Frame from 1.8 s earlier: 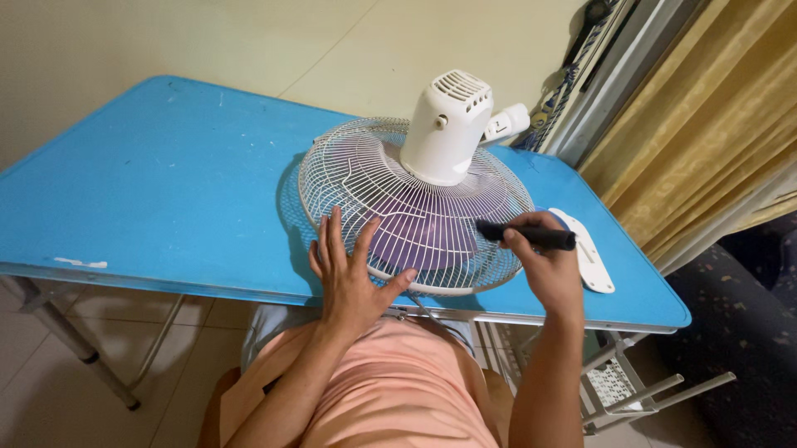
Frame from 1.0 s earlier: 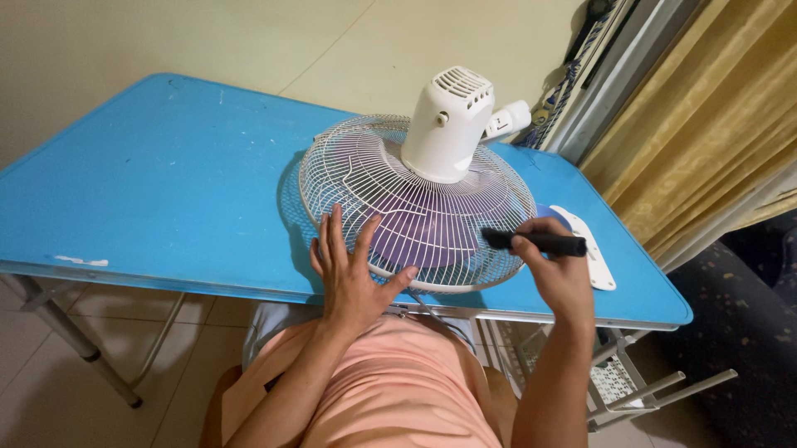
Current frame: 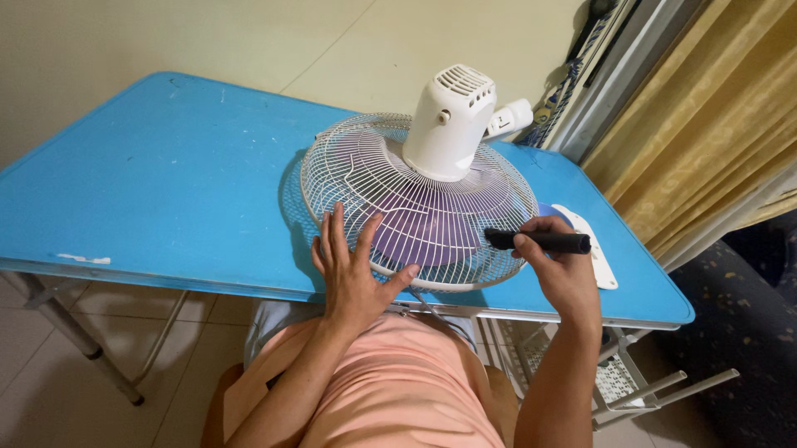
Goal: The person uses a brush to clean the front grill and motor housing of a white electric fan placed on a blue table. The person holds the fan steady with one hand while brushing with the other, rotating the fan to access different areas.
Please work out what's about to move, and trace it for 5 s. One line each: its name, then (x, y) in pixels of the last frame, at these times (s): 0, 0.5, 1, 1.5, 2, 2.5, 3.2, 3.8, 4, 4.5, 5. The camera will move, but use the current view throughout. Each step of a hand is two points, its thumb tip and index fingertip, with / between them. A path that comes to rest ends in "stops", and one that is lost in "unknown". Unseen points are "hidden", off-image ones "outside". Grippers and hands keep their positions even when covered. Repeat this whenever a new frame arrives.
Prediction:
black cleaning brush: (537, 241) (539, 236) (520, 235) (522, 238) (519, 237) (514, 232) (519, 241) stops
right hand: (517, 240)/(524, 230) (518, 239)/(533, 225) (507, 235)/(512, 224) (507, 234)/(511, 228) (504, 236)/(509, 229) (496, 234)/(504, 224) (501, 241)/(507, 233) stops

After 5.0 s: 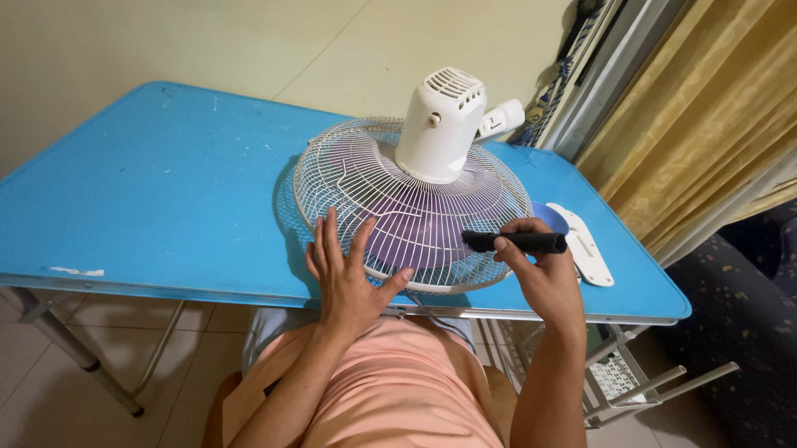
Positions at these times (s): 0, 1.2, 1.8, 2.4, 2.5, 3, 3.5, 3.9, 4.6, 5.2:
black cleaning brush: (514, 241) (503, 221) (511, 232) (513, 235) (506, 233) (503, 234) (506, 237) (500, 220) (487, 189) (486, 195)
left hand: (410, 273)/(370, 219) (410, 272)/(371, 218) (410, 273)/(371, 219) (416, 286)/(371, 223) (415, 287)/(370, 223) (415, 287)/(370, 224) (416, 287)/(371, 223) (419, 286)/(371, 223) (416, 270)/(388, 218) (410, 266)/(386, 220)
right hand: (497, 241)/(503, 233) (488, 221)/(495, 211) (494, 232)/(500, 222) (497, 238)/(501, 227) (492, 237)/(497, 226) (485, 241)/(492, 227) (487, 244)/(493, 230) (482, 225)/(497, 210) (476, 192)/(479, 183) (479, 197)/(483, 183)

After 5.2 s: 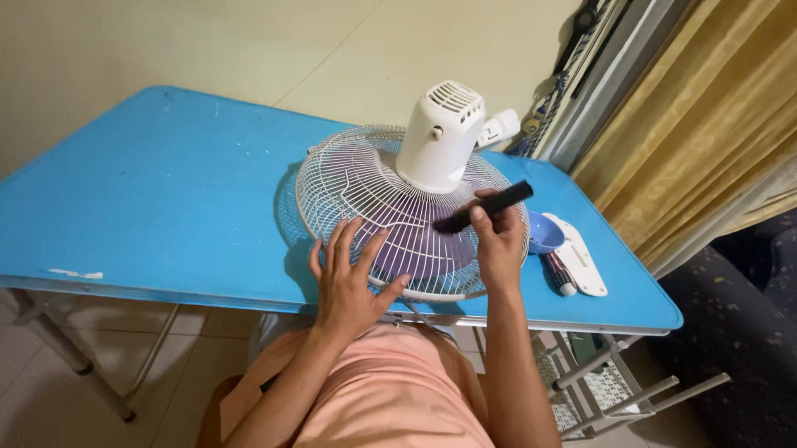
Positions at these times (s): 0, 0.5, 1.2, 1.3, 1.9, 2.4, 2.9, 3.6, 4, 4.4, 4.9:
black cleaning brush: (483, 208) (480, 215) (479, 216) (481, 214) (477, 216) (482, 210) (464, 198) (459, 183) (465, 186) (464, 191) (461, 194)
left hand: (407, 277)/(385, 231) (405, 280)/(382, 233) (404, 278)/(383, 231) (405, 278)/(382, 232) (405, 279)/(382, 232) (406, 278)/(383, 232) (405, 276)/(381, 230) (405, 252)/(379, 223) (394, 248)/(378, 220) (390, 253)/(376, 220) (390, 256)/(375, 222)
right hand: (476, 209)/(481, 196) (475, 219)/(475, 203) (473, 224)/(469, 202) (475, 221)/(474, 200) (471, 224)/(466, 201) (478, 217)/(479, 200) (453, 208)/(452, 189) (451, 187)/(454, 175) (457, 188)/(460, 179) (454, 197)/(455, 183) (454, 204)/(453, 188)

